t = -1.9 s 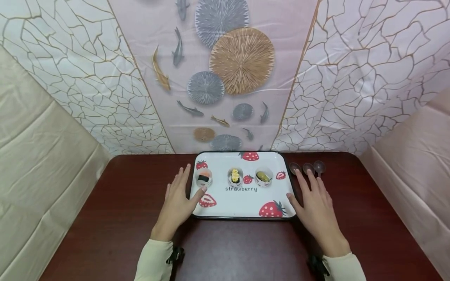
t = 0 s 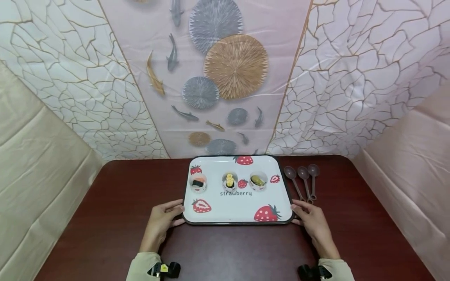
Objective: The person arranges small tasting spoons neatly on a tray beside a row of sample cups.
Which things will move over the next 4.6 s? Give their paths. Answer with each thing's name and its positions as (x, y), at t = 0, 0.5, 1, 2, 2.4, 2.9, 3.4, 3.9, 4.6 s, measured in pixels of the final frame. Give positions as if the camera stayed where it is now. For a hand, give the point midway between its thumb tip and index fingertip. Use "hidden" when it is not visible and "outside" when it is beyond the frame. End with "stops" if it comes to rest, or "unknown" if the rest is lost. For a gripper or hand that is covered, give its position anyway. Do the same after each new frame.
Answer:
small brown plastic spoon: (295, 182) (295, 182) (295, 182) (295, 182) (295, 182) (293, 183) (292, 184) (293, 177) (286, 174)
right hand: (295, 202) (291, 201) (291, 202) (305, 189) (307, 189) (303, 193) (299, 196) (297, 189) (292, 185)

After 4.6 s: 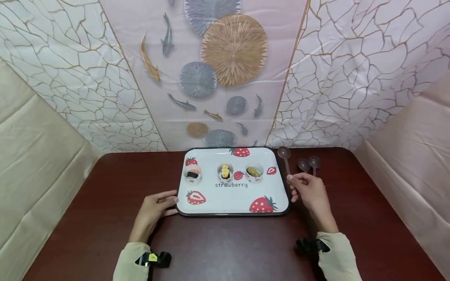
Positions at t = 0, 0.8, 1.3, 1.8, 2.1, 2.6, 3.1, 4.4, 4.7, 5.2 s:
small brown plastic spoon: (287, 163) (280, 166) (278, 164) (266, 165) (258, 166) (239, 166) (223, 167) (209, 178) stops
right hand: (292, 177) (286, 182) (283, 180) (272, 182) (263, 185) (244, 184) (230, 186) (214, 192) stops

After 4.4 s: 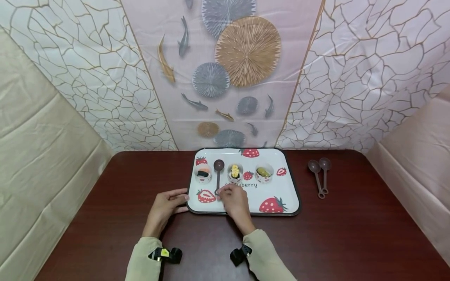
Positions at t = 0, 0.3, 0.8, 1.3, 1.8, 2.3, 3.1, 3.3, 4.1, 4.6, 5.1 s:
right hand: (224, 191) (224, 191) (224, 191) (237, 183) (277, 175) (313, 173) (325, 189) (324, 191) (323, 198) (318, 194) (315, 191)

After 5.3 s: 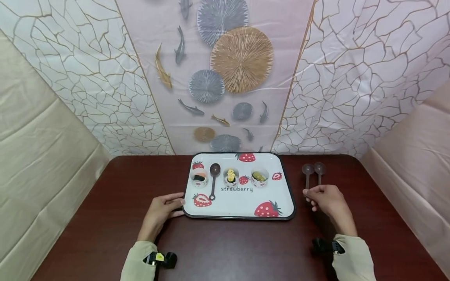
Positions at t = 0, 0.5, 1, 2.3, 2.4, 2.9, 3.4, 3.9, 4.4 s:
small brown plastic spoon: (307, 178) (304, 170) (297, 167) (258, 164) (255, 166) (245, 170) (242, 176) (241, 179) (239, 179)
right hand: (308, 193) (305, 185) (298, 179) (265, 181) (262, 183) (252, 187) (248, 191) (247, 193) (245, 194)

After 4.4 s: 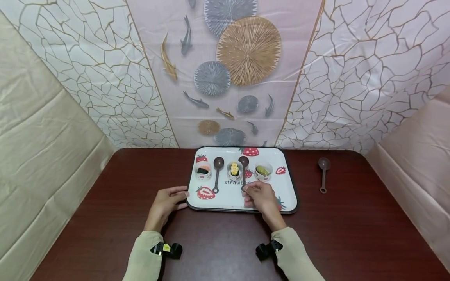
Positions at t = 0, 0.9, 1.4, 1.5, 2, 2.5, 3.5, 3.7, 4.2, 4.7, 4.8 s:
right hand: (249, 188) (247, 189) (244, 190) (244, 190) (248, 189) (251, 189) (252, 191) (253, 192) (253, 191) (264, 184) (267, 184)

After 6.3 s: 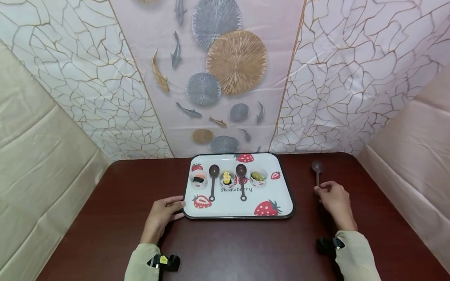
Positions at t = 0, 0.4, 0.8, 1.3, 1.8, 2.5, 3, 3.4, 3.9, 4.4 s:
small brown plastic spoon: (318, 176) (317, 176) (317, 178) (311, 178) (311, 174) (303, 159) (300, 157) (292, 158) (287, 163) (280, 167)
right hand: (321, 186) (321, 190) (319, 193) (317, 192) (312, 185) (307, 174) (304, 175) (298, 177) (293, 181) (288, 185)

